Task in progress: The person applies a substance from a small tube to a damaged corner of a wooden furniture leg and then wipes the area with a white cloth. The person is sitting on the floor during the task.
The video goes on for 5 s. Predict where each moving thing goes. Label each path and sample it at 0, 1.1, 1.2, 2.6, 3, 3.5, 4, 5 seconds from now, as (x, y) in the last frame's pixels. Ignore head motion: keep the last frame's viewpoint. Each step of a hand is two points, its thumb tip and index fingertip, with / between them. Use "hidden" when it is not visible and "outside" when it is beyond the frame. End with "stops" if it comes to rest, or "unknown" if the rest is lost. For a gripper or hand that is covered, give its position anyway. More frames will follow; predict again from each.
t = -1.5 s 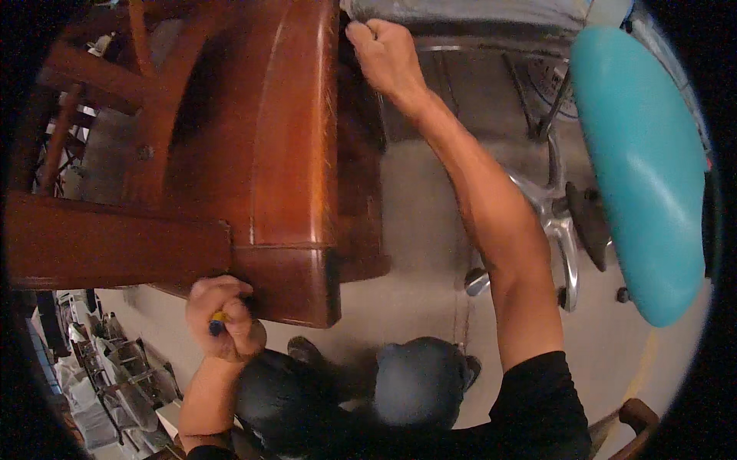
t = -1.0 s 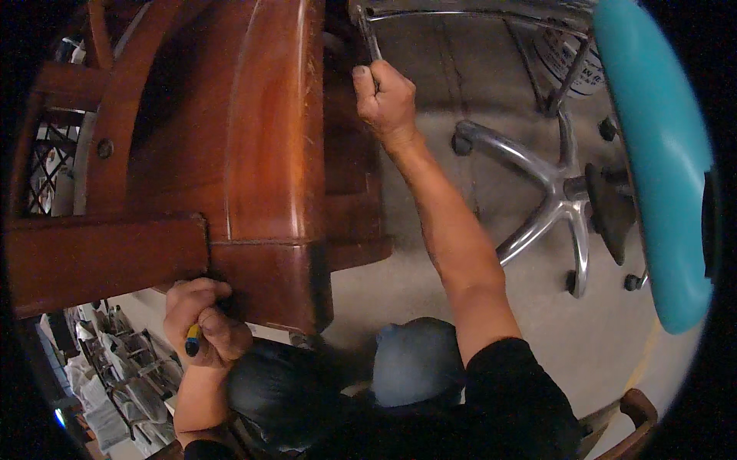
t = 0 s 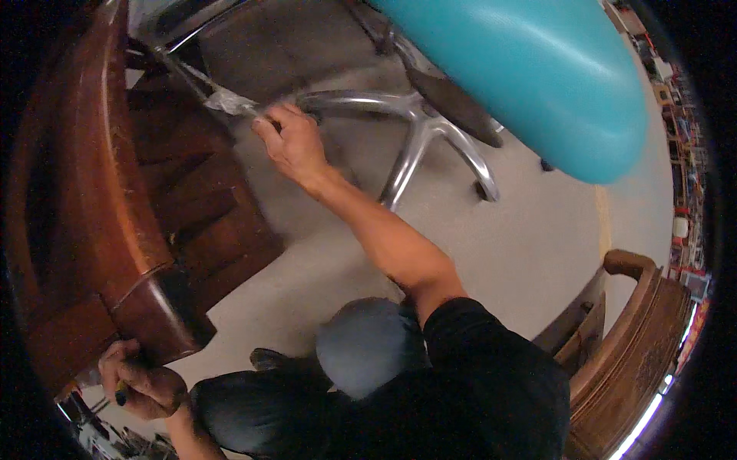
yellow and blue touch-up stick: (121, 393) (139, 270) (132, 268) (142, 316) (237, 192) (269, 235) (310, 278) (48, 245)
strip of clear plastic wrap: (225, 101) (271, 80) (266, 71) (229, 62) (231, 74) (264, 83) (258, 74) (258, 74)
left hand: (121, 371)/(125, 351) (134, 275)/(129, 270) (136, 260)/(130, 250) (157, 311)/(162, 299) (260, 175)/(265, 214) (291, 230)/(303, 248) (327, 278)/(329, 265) (47, 198)/(83, 187)
right hand: (253, 130)/(262, 130) (292, 132)/(290, 134) (299, 119)/(295, 117) (276, 87)/(277, 88) (279, 109)/(275, 110) (315, 132)/(316, 126) (262, 163)/(265, 156) (203, 71)/(206, 67)

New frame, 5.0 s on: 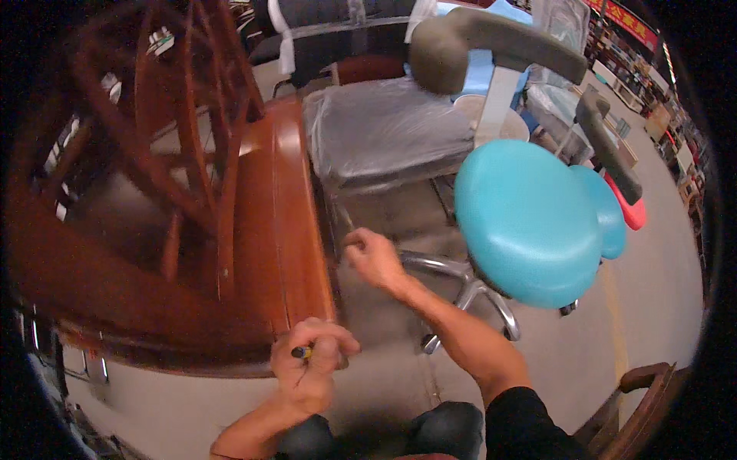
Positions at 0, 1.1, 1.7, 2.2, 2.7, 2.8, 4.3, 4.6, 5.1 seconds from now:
yellow and blue touch-up stick: (303, 352) outside outside outside (438, 30) (439, 29) outside outside (296, 323)
small white foam cloth: (417, 23) (417, 23) (423, 50) (429, 52) (442, 47) (443, 47) (596, 48) (518, 352) (359, 331)
left hand: (326, 335)/(340, 334) outside outside outside (437, 29)/(437, 34) (440, 31)/(436, 37) outside (341, 441)/outside (309, 308)/(302, 317)
right hand: (350, 249)/(349, 243) (533, 1)/(528, 12) (421, 49)/(432, 60) (431, 36)/(431, 52) (439, 30)/(444, 44) (442, 30)/(447, 44) (601, 80)/(598, 92) (515, 359)/(507, 358) (363, 333)/(369, 329)

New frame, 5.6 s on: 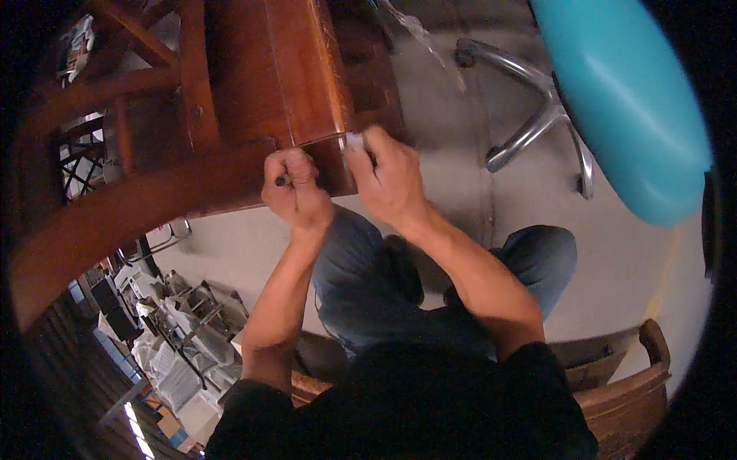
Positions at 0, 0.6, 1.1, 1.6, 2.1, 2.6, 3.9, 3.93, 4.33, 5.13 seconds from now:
yellow and blue touch-up stick: (283, 181) (271, 175) (276, 181) (272, 180) (272, 177) (275, 182) (286, 187) (286, 186) (290, 177) (302, 170)
small white foam cloth: (355, 141) (349, 97) (346, 116) (353, 162) (349, 170) (335, 133) (326, 89) (330, 101) (323, 42) (325, 18)
left hand: (293, 151)/(303, 158) (283, 151)/(297, 160) (286, 150)/(299, 161) (280, 149)/(296, 160) (281, 149)/(297, 156) (281, 152)/(296, 160) (291, 153)/(305, 166) (291, 153)/(305, 165) (296, 147)/(306, 160) (307, 141)/(314, 154)
right hand: (351, 145)/(363, 149) (347, 102)/(355, 110) (342, 121)/(355, 130) (353, 160)/(363, 166) (348, 171)/(360, 174) (335, 131)/(349, 134) (324, 91)/(334, 95) (322, 88)/(332, 92) (321, 40)/(334, 52) outside/(324, 1)

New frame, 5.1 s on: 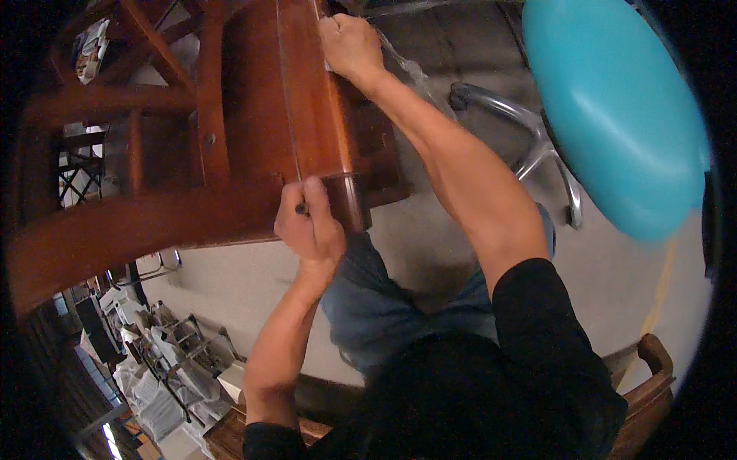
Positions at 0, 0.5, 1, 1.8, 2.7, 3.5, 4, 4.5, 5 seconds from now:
yellow and blue touch-up stick: (303, 208) (284, 208) (272, 210) (266, 214) (266, 221) (270, 216) (306, 203) (310, 194) (316, 187)
small white foam cloth: (328, 62) (347, 135) (356, 148) (364, 225) (342, 182) (340, 221) (369, 216) (367, 197) (343, 122)
left hand: (310, 180)/(314, 194) (295, 181)/(309, 195) (284, 183)/(296, 197) (272, 183)/(290, 198) (273, 187)/(290, 200) (282, 184)/(298, 199) (308, 181)/(319, 193) (313, 176)/(320, 180) (316, 170)/(322, 174)
right hand: (325, 30)/(327, 45) (344, 99)/(348, 112) (357, 171)/(362, 175) (359, 236)/(370, 238) (350, 145)/(353, 154) (345, 173)/(349, 178) (365, 167)/(368, 176) (357, 151)/(365, 158) (340, 142)/(356, 145)

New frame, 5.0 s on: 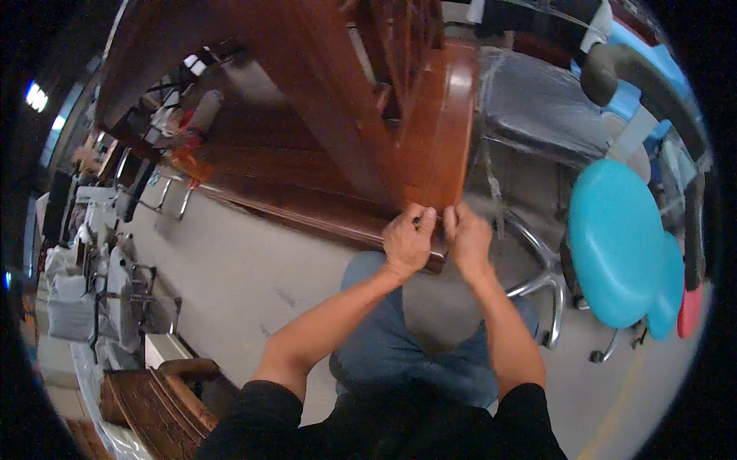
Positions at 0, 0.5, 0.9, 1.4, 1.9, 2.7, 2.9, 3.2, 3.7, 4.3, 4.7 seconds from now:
yellow and blue touch-up stick: (417, 222) (416, 221) (414, 218) (358, 230) (366, 221) (381, 249) (404, 224) (416, 167) (402, 145) (397, 142) (389, 138)
small white foam cloth: (456, 190) (466, 132) (439, 130) (401, 195) (404, 182) (397, 210) (382, 224) (378, 215) (356, 217) stops
left hand: (429, 210)/(423, 216) (432, 212)/(427, 220) (429, 211)/(426, 217) (374, 215)/(397, 199) (388, 207)/(391, 209) (393, 238)/(388, 230) (399, 238)/(399, 233) (375, 231)/(376, 225) (349, 232)/(351, 224) stops
right hand: (448, 202)/(453, 211) (465, 128)/(470, 138) (464, 133)/(456, 129) (425, 193)/(421, 189) (383, 238)/(383, 214) (379, 254)/(387, 237) (405, 227)/(408, 214) (409, 169)/(412, 153) (397, 143)/(398, 135) (391, 142)/(393, 131) (384, 142)/(385, 132)

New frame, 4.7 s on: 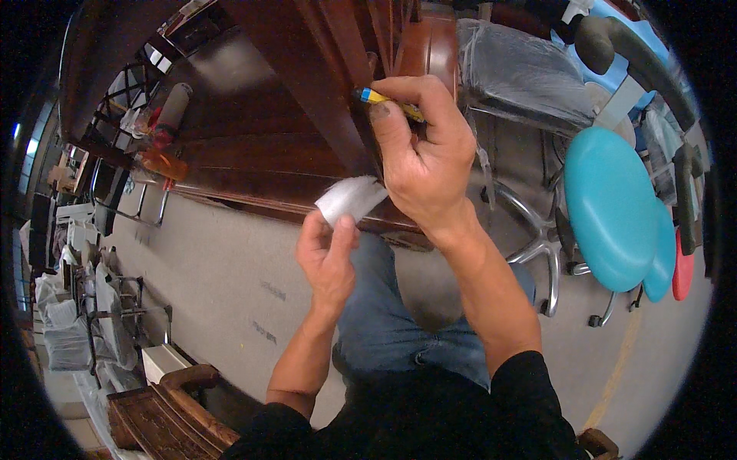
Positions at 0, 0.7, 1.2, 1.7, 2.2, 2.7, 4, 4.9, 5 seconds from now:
yellow and blue touch-up stick: (389, 103) (396, 105) (382, 96) (396, 109) (389, 103) (385, 94) (388, 120) (377, 122) (382, 126)
small white foam cloth: (350, 199) (411, 220) (406, 218) stops
left hand: (347, 217)/(346, 209) (414, 226)/(405, 223) (409, 224)/(400, 218) (409, 223)/(399, 220) (409, 223)/(401, 218) stops
right hand: (383, 109)/(384, 97) (391, 107)/(387, 93) (381, 98)/(376, 86) (387, 110)/(386, 96) (389, 102)/(383, 88) (381, 106)/(383, 91) (385, 124)/(383, 109) stops

